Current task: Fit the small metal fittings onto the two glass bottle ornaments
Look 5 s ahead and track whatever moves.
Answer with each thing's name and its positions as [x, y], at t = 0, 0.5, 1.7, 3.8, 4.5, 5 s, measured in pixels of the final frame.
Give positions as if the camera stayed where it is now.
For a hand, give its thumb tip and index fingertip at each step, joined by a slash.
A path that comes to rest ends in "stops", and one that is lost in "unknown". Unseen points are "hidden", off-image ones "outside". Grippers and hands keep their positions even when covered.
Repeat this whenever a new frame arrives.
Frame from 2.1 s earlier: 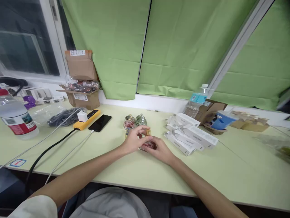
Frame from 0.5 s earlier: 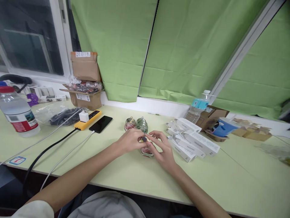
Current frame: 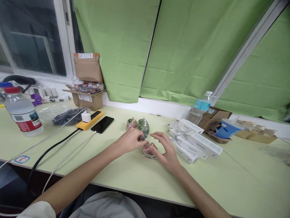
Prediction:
pink glass ornament with gold top: [149, 150] [150, 150] [154, 124] hidden [132, 119] [132, 120]
yellow metal fitting: [142, 139] [125, 142] [129, 142] stops
left hand: [148, 142]/[141, 145] [131, 148]/[128, 141] [131, 121]/[131, 118] [133, 115]/[136, 120] [136, 129]/[132, 116] [130, 119]/[127, 114]
right hand: [151, 147]/[149, 137] [146, 156]/[147, 141] [153, 123]/[154, 121] [140, 126]/[144, 118] [145, 123]/[147, 119] [152, 122]/[152, 119]

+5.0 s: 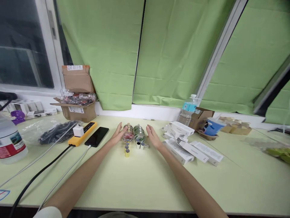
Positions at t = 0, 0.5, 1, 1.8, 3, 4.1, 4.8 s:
left hand: [126, 128]/[122, 123] [123, 130]/[120, 126] [123, 130]/[121, 128] [122, 130]/[121, 129] [117, 131]/[119, 141] [118, 131]/[120, 137] [131, 158]/[129, 149]
right hand: [148, 129]/[147, 125] [148, 151]/[147, 147] [147, 143]/[147, 142] [142, 151]/[143, 143] [127, 145]/[134, 158] [126, 148]/[134, 157] [143, 136]/[147, 142]

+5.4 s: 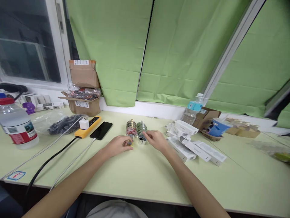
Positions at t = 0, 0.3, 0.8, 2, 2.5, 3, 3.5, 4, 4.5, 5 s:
left hand: [133, 149]/[132, 144] [133, 148]/[132, 144] [128, 144]/[130, 141] [127, 141]/[128, 139] [127, 141]/[126, 136] [127, 141]/[128, 137] [130, 142]/[128, 134] [137, 144]/[137, 134] [128, 141]/[127, 134] [127, 142]/[128, 135]
right hand: [144, 133]/[150, 141] [142, 136]/[145, 141] [132, 145]/[133, 144] [133, 141]/[134, 139] [135, 139]/[135, 137] [134, 138]/[133, 138] [137, 135]/[137, 133] [143, 135]/[143, 137] [134, 141]/[131, 134] [135, 146]/[128, 135]

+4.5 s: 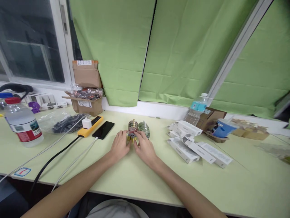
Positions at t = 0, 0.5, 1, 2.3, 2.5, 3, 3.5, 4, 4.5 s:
left hand: [130, 141]/[129, 134] [129, 142]/[130, 135] [130, 140]/[132, 134] [145, 146]/[138, 134] [145, 146]/[139, 135] [143, 147]/[137, 135] [132, 141]/[131, 132] stops
right hand: [136, 141]/[133, 134] [137, 146]/[130, 135] [139, 141]/[133, 132] [147, 133]/[145, 129] [147, 133]/[144, 129] [147, 133]/[144, 130] [142, 137]/[136, 134] [136, 141]/[133, 138] [136, 140]/[132, 138]

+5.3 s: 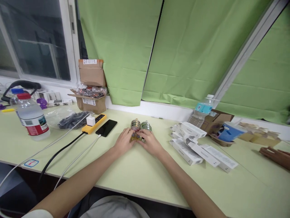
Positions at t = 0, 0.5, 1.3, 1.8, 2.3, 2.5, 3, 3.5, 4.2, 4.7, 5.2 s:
left hand: [135, 140]/[137, 135] [137, 141]/[135, 133] [133, 137]/[137, 139] [134, 139]/[136, 136] [133, 139]/[135, 137] [134, 139]/[136, 137] [144, 145]/[145, 141] [142, 146]/[147, 141] [144, 149]/[148, 142] [133, 134]/[136, 132] [140, 142]/[143, 135]
right hand: [138, 140]/[136, 134] [141, 138]/[138, 135] [138, 138]/[135, 139] [137, 139]/[135, 136] [136, 139]/[133, 138] [136, 139]/[133, 139] [153, 133]/[154, 134] [150, 144]/[152, 143] [148, 145]/[150, 144] [151, 132]/[158, 140] [149, 132]/[157, 141]

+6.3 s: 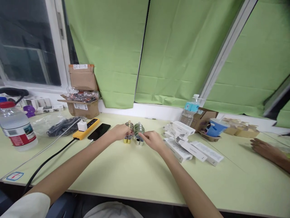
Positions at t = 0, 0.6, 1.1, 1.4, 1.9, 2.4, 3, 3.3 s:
left hand: [125, 135]/[129, 138] [126, 136]/[129, 138] [127, 137]/[130, 140] [126, 137]/[129, 140] [129, 138]/[131, 139] [129, 136]/[134, 138] [129, 138]/[134, 142] [129, 138]/[132, 143]

